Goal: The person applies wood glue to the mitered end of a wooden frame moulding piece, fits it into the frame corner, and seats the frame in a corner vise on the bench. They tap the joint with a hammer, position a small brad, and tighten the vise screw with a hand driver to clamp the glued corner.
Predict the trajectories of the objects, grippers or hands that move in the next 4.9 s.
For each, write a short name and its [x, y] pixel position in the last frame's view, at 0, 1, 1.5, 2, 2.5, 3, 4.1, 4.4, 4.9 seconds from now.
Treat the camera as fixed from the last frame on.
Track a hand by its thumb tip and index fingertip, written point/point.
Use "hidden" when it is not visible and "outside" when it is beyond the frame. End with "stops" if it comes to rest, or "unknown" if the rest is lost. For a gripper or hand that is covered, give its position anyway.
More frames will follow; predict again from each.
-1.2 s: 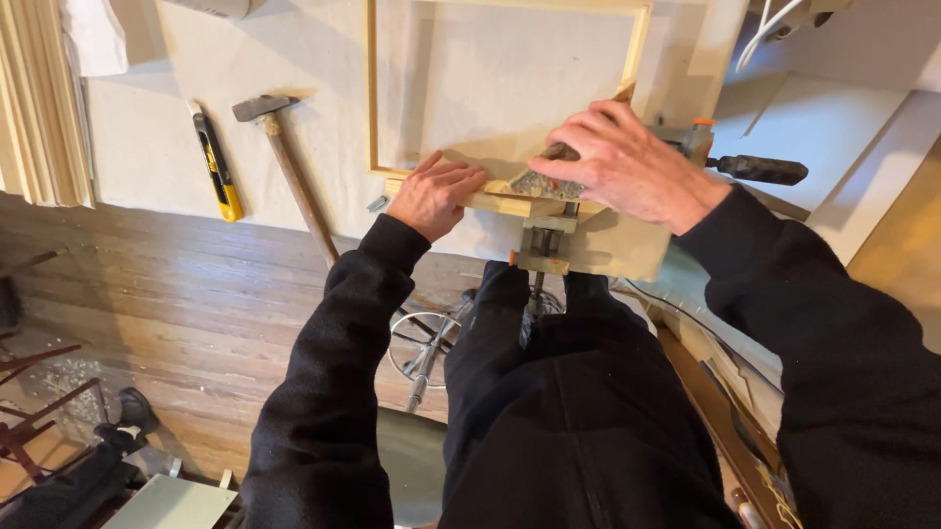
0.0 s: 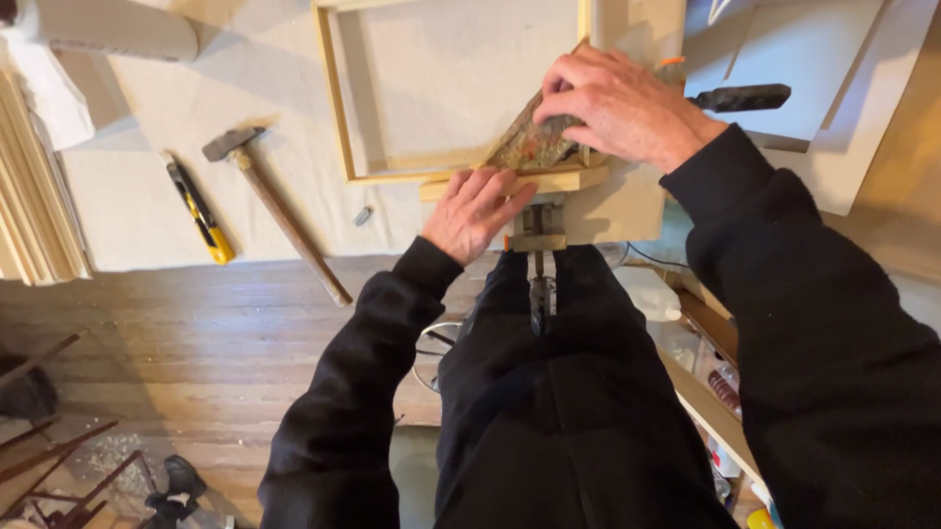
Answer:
left hand: [500, 215]/[529, 185] [530, 209]/[558, 183] [531, 206]/[558, 183] [529, 206]/[557, 181] [525, 203]/[551, 179] [520, 204]/[547, 179] [574, 197]/[587, 144] [572, 194]/[585, 143] [568, 193]/[580, 140]
right hand: [567, 146]/[548, 123] [528, 307]/[543, 289] [543, 303]/[532, 298] [547, 306]/[535, 301] [541, 304]/[533, 297] [546, 301]/[520, 298] outside outside [711, 106]/[716, 54]

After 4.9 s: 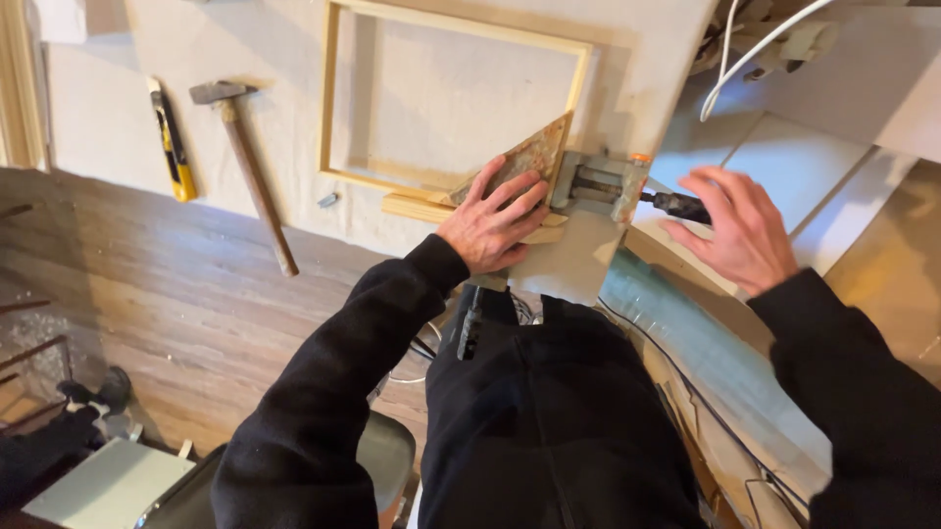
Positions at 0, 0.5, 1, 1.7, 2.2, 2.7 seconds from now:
light wooden picture frame: [448, 107] [447, 115] [445, 115] [443, 121] stops
right hand: [665, 217]/[682, 174] [688, 216]/[690, 191] [690, 203]/[694, 189] [685, 212]/[687, 190] [690, 207]/[687, 192] [665, 215]/[675, 192]

